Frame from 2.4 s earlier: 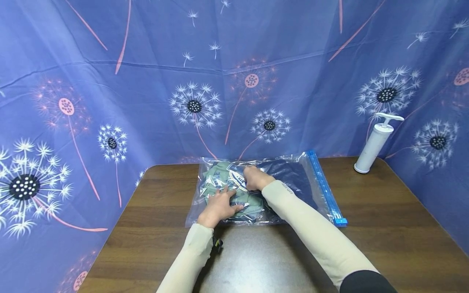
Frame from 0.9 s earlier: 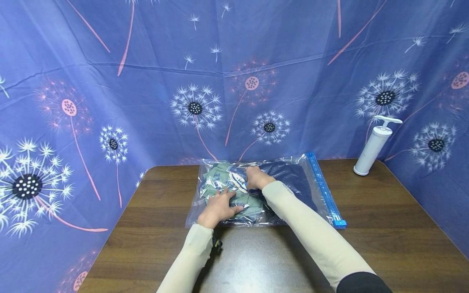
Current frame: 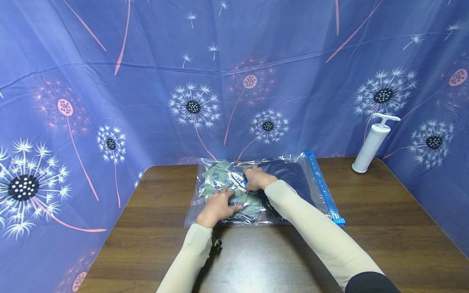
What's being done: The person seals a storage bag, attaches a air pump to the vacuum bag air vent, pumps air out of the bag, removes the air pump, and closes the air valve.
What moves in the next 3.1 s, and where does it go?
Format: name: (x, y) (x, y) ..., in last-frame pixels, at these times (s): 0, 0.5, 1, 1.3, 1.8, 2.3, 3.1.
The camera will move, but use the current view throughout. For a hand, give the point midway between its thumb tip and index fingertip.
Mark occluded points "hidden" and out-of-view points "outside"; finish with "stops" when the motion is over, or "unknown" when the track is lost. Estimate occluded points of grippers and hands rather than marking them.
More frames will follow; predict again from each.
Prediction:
blue round valve cap: hidden hidden hidden hidden (247, 180) (247, 180) (260, 177)
right hand: (249, 181) (252, 182) (252, 185) (252, 186) (249, 181) (252, 185) (266, 183)

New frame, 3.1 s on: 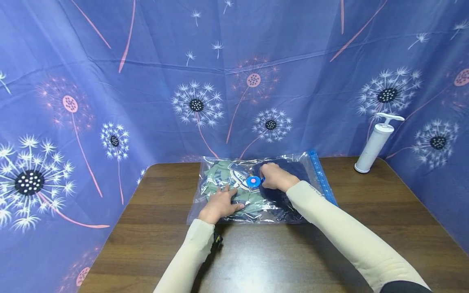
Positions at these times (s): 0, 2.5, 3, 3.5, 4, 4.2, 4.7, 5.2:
blue round valve cap: (262, 176) (395, 202) stops
right hand: (268, 182) (401, 204) unknown

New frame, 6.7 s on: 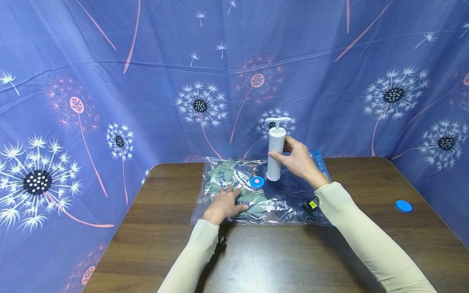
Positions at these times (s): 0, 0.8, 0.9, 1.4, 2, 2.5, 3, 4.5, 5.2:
white hand air pump: (276, 152) (255, 158) (255, 158) stops
right hand: (277, 145) (256, 154) (256, 154) (255, 156) (253, 155) (253, 150) stops

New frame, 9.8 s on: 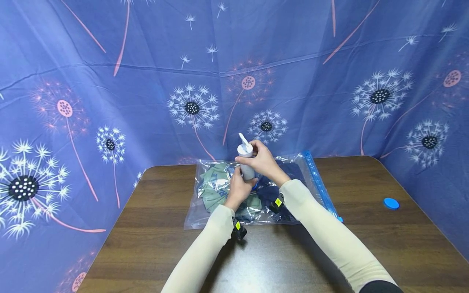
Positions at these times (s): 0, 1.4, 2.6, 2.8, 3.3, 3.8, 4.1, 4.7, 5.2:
left hand: (255, 174) (255, 174) (253, 172) (254, 172) (255, 173) (243, 182) (236, 193) (237, 196) (237, 198)

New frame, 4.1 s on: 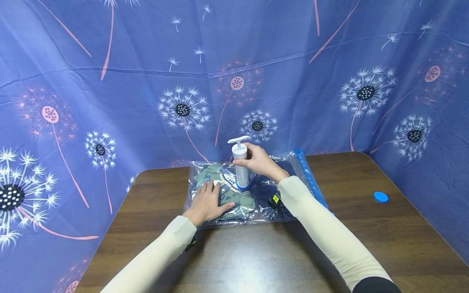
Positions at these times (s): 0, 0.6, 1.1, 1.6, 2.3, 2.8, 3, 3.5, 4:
left hand: (230, 193) (230, 196) (231, 198) (233, 193) (249, 169) stops
right hand: (239, 156) (238, 157) (238, 156) (239, 157) (239, 156) (242, 150) (240, 143) stops

